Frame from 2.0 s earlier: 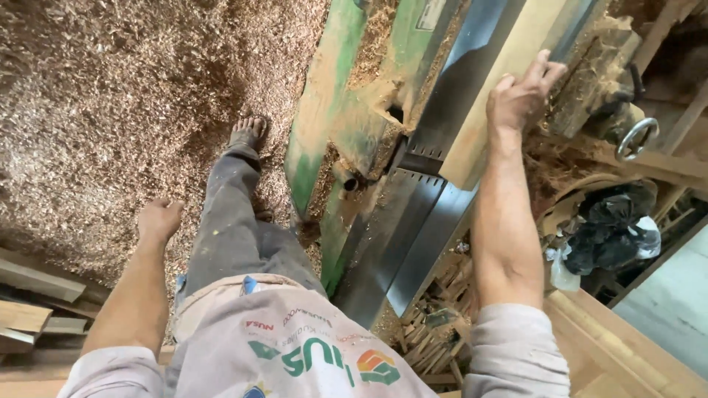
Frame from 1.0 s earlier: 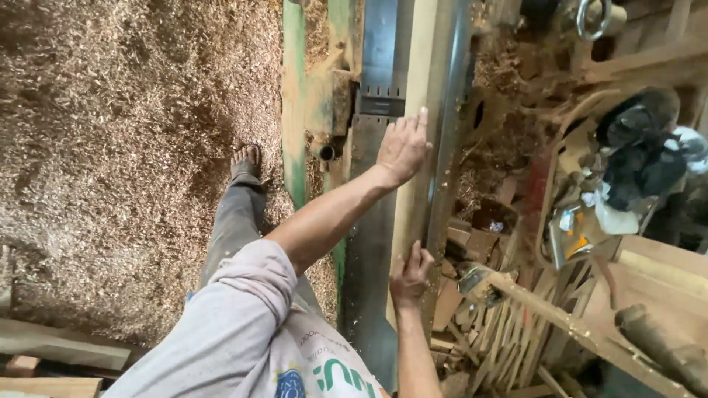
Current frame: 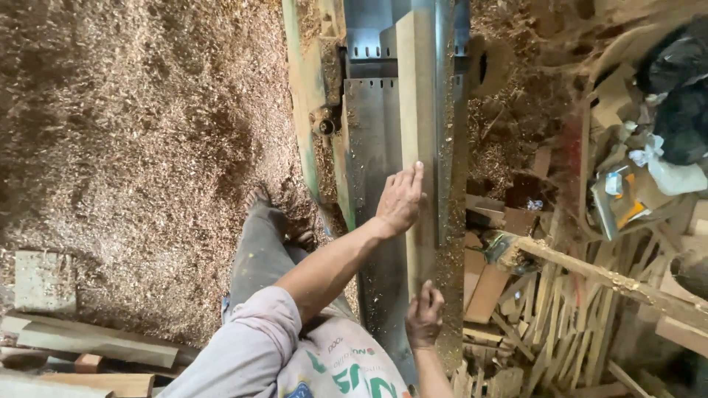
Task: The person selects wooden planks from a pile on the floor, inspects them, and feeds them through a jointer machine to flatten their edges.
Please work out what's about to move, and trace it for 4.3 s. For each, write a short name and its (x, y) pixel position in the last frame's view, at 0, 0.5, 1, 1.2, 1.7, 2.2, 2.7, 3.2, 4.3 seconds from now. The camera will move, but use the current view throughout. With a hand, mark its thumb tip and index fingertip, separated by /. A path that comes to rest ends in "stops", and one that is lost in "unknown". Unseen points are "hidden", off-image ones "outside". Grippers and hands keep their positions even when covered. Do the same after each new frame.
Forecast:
pale planed wooden plank: (418, 160) (412, 106) (413, 57) (410, 33) outside outside hidden hidden outside
left hand: (422, 191)/(420, 162) (418, 107)/(415, 77) (277, 48)/(262, 26) (164, 151)/(151, 147) (200, 281)/(202, 288) (126, 178)/(123, 186) (92, 197)/(102, 200) (163, 259)/(186, 255) (133, 362)/(146, 349)
right hand: (418, 296)/(428, 280) (409, 233)/(422, 213) (408, 165)/(423, 139) (408, 134)/(421, 104) (405, 36)/outside outside outside outside outside

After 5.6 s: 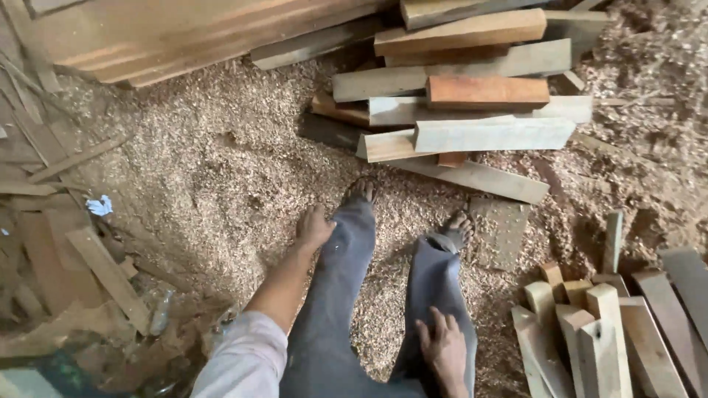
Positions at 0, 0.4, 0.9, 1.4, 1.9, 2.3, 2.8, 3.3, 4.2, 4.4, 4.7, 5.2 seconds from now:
dark brown rough wooden plank: (337, 134) (337, 134) (348, 154) (441, 253) (425, 311) (389, 344) outside outside outside outside outside outside
left hand: (334, 222)/(325, 208) (343, 137)/(348, 122) (345, 170)/(340, 152) (408, 284)/(401, 280) (319, 364)/(316, 336) outside/(291, 358) outside/(286, 394) outside outside outside outside outside
right hand: (422, 322)/(436, 305) (418, 288)/(433, 279) (410, 287)/(423, 283) (433, 267)/(407, 255) (386, 324)/(370, 317) (351, 345)/(338, 328) outside outside outside outside outside outside

